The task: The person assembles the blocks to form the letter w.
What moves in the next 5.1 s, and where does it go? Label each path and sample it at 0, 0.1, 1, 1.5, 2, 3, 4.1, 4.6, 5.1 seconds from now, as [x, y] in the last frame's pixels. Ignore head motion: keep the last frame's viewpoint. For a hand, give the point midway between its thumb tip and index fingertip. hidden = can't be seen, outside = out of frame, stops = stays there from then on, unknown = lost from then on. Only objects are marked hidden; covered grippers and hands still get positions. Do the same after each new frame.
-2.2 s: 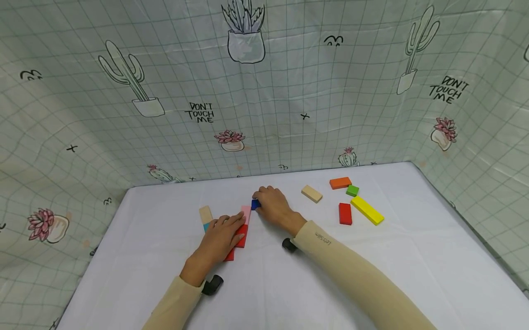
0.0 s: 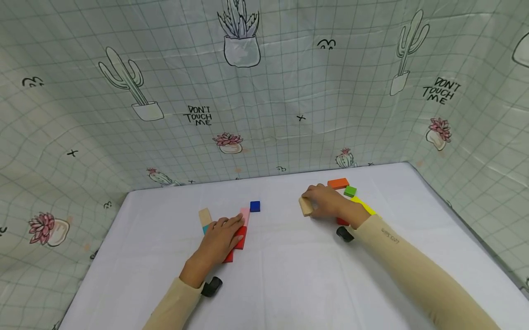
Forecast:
plain wooden block: [306, 205] [301, 208] [268, 220] stops
right hand: [307, 205] [303, 207] [270, 220] [268, 221] [268, 220] [269, 217] [332, 215] [341, 217] [335, 219]

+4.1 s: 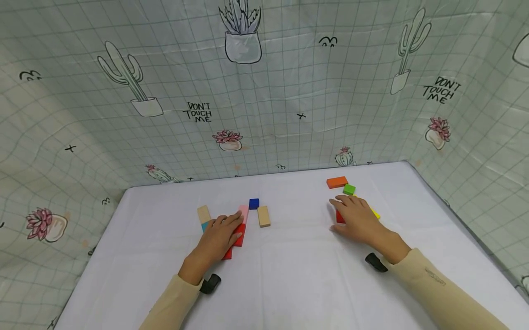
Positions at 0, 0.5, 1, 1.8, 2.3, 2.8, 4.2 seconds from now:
red rectangular block: [340, 216] [341, 213] [334, 217] [300, 230] [282, 237] [272, 242] [267, 237]
right hand: [331, 214] [340, 215] [334, 217] [302, 230] [285, 237] [274, 243] [270, 238]

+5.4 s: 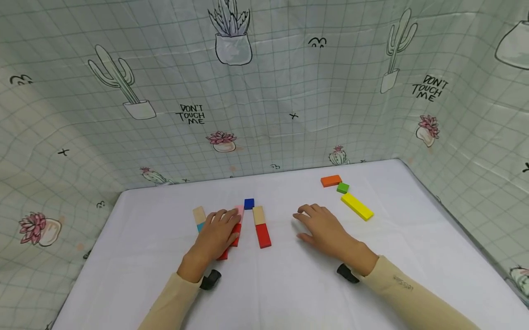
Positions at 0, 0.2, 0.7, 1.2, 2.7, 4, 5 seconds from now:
small green square block: [342, 188] [342, 188] [342, 188] [342, 188] [334, 191] [284, 243] [276, 249]
left hand: [244, 224] [251, 222] [265, 226] stops
right hand: [298, 225] [309, 218] [334, 205] [345, 193] [335, 191] [287, 242] [279, 248]

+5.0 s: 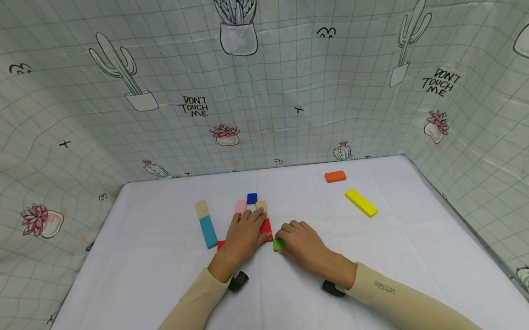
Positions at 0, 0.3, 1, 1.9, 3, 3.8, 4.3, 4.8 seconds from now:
long yellow block: [361, 203] [361, 203] [361, 203] [354, 205] [346, 209] [307, 218] [297, 222] [293, 224]
right hand: [282, 244] [288, 237] [353, 203] [355, 209] [344, 208] [308, 217] [298, 221] [294, 224]

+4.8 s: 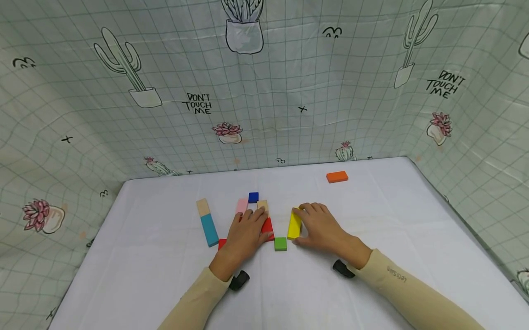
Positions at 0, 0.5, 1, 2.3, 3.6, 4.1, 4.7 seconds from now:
orange rectangular block: [336, 176] [336, 176] [336, 176] [329, 180] [301, 198] [298, 199] hidden
right hand: [295, 224] [300, 216] [325, 192] [329, 179] [300, 196] [300, 196] unknown

